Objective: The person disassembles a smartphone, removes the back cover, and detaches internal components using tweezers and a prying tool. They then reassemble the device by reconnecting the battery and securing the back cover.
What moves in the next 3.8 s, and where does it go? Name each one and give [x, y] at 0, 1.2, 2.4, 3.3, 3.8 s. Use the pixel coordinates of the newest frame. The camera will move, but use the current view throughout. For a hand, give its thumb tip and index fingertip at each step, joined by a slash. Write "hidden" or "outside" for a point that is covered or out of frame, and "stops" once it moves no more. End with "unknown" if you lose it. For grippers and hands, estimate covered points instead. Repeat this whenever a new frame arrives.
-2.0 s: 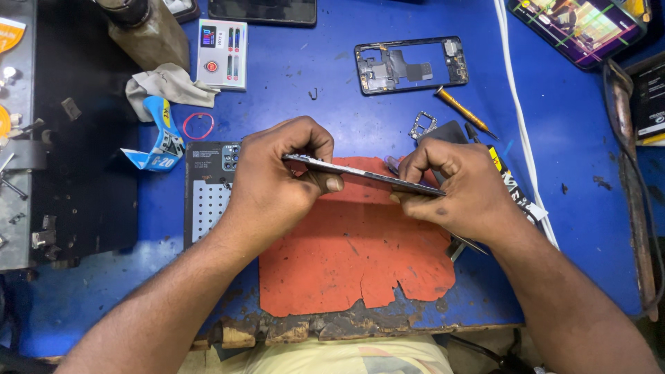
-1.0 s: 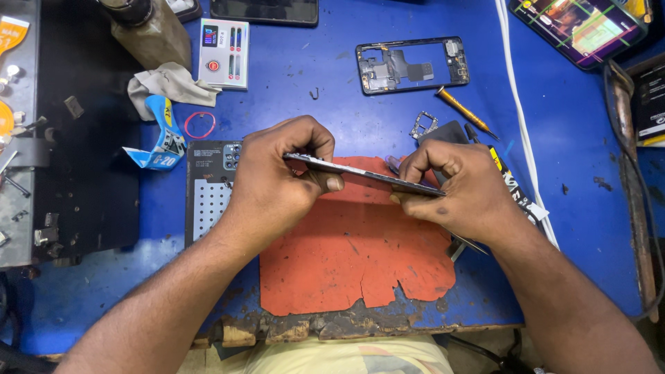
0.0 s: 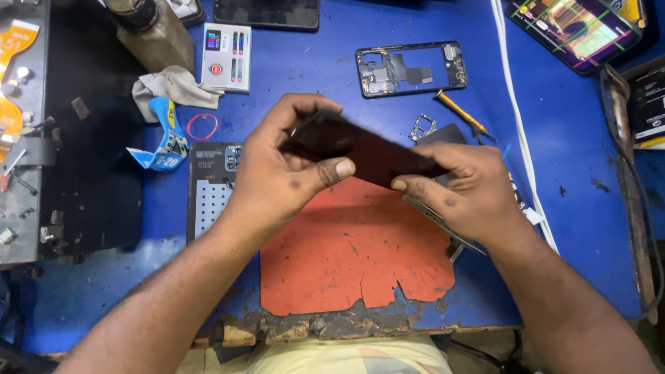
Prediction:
opened black smartphone: [364, 151] [312, 109] [312, 110] [311, 109] [304, 108]
left hand: [349, 164]/[334, 116] [357, 163]/[354, 164] [339, 136]/[341, 124] [342, 142]/[343, 129] [349, 154]/[351, 136]
right hand: [402, 183]/[401, 165] [383, 181]/[382, 176] [381, 182]/[386, 164] [381, 175]/[396, 159] [378, 174]/[396, 157]

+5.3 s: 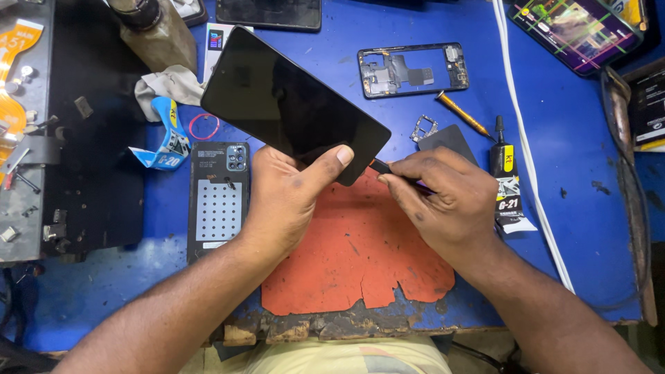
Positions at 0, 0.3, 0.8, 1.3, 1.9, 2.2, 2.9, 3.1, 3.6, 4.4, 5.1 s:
opened black smartphone: [296, 105] [297, 106] [296, 103] [284, 96] [283, 96] [288, 96] [289, 98] [287, 97] [286, 99] stops
black charging cable: [382, 167] [381, 169] [378, 169] [369, 161] [368, 161] [371, 165] stops
left hand: [345, 155]/[351, 158] [346, 156]/[351, 161] [344, 153]/[349, 148] [334, 145]/[337, 134] [335, 143]/[337, 138] [338, 148]/[339, 136] [338, 149]/[343, 140] [337, 147]/[339, 137] [336, 147]/[337, 145] [337, 149]/[338, 153] [338, 150]/[336, 153]
right hand: [386, 176]/[395, 170] [385, 177]/[396, 172] [380, 181]/[391, 171] [438, 138]/[437, 135] [425, 147]/[425, 139] [419, 150]/[420, 141] [412, 156]/[410, 148] [401, 171]/[400, 168] [380, 255]/[355, 240] [368, 254]/[361, 244] [367, 252]/[362, 242]

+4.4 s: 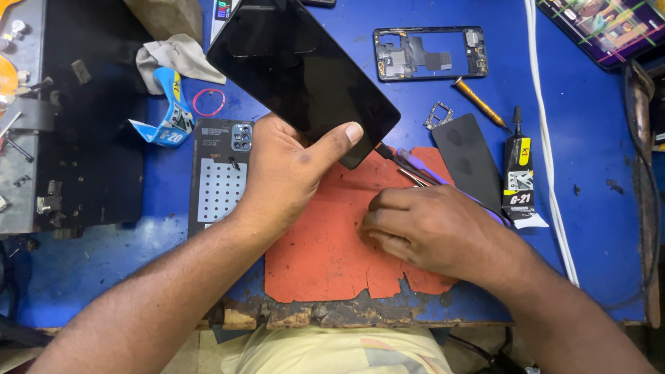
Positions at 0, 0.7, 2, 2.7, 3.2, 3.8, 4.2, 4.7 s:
flat black sheet: [469, 159] [469, 159] [469, 159] [469, 159] [469, 159] [465, 156] [472, 169] [482, 148]
right hand: [377, 243]/[371, 232] [376, 241]/[371, 230] [373, 244]/[370, 235] [507, 118]/[512, 141] [485, 126]/[487, 113] [452, 138]/[466, 106] [476, 151]/[476, 111] [450, 140]/[433, 104]

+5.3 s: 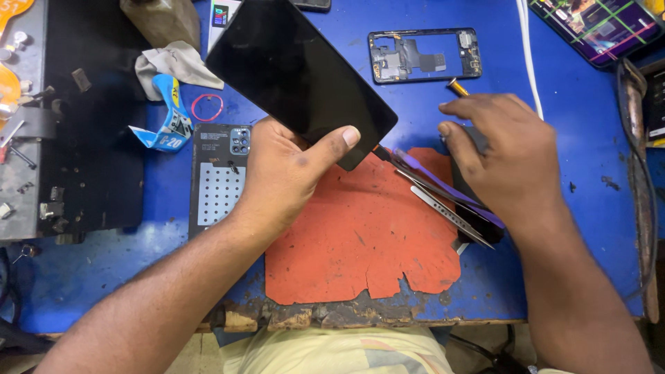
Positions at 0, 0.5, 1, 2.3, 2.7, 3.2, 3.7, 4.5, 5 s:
opened black smartphone: [301, 80] [336, 99] [372, 123] [339, 198] [397, 120] [414, 106] [415, 106] [372, 134] [372, 133]
black charging cable: [383, 154] hidden hidden hidden [430, 213] [439, 207] [440, 206] hidden hidden
left hand: [352, 134]/[353, 125] [372, 164]/[374, 156] [385, 180]/[373, 181] [335, 129]/[317, 8] [227, 50]/[222, 10] [284, 115]/[316, 99] [309, 125]/[332, 112] [378, 179]/[388, 153] [379, 178]/[386, 146]
right hand: [444, 123]/[447, 104] [402, 169]/[394, 130] [407, 166]/[378, 152] [398, 204]/[330, 195] [472, 129]/[385, 135] [495, 117]/[400, 120] [499, 123]/[406, 113] [382, 191]/[406, 117] [383, 191]/[406, 119]

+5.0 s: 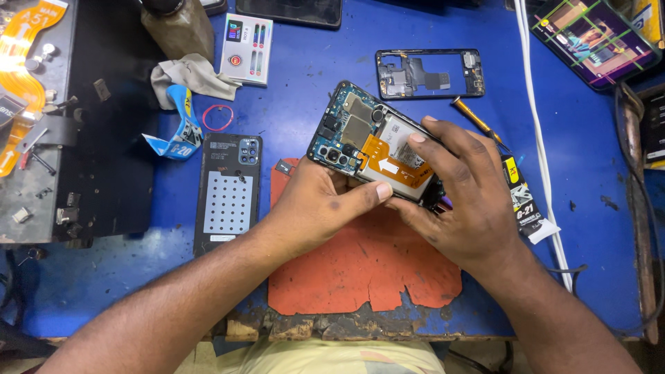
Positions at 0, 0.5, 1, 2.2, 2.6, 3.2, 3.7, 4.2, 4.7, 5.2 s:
opened black smartphone: [381, 145] [343, 135] [353, 147] [376, 179] [390, 203] [393, 214] stops
black charging cable: hidden [431, 188] [430, 207] [438, 242] [442, 264] [442, 278] stops
long steel tweezers: hidden [450, 216] [451, 215] [539, 155] [509, 196] [479, 203] stops
left hand: [387, 189]/[395, 159] [345, 174]/[358, 91] [349, 186]/[370, 95] [376, 220]/[396, 121] [394, 248]/[415, 151] [396, 257]/[418, 165] stops
right hand: [390, 201]/[416, 134] [570, 133]/[572, 118] [433, 215]/[439, 197] [519, 164]/[550, 142] [445, 208]/[478, 187] [423, 217]/[443, 200] [420, 219]/[446, 200] [421, 219]/[444, 202] [422, 221]/[441, 204] [421, 221]/[438, 204]

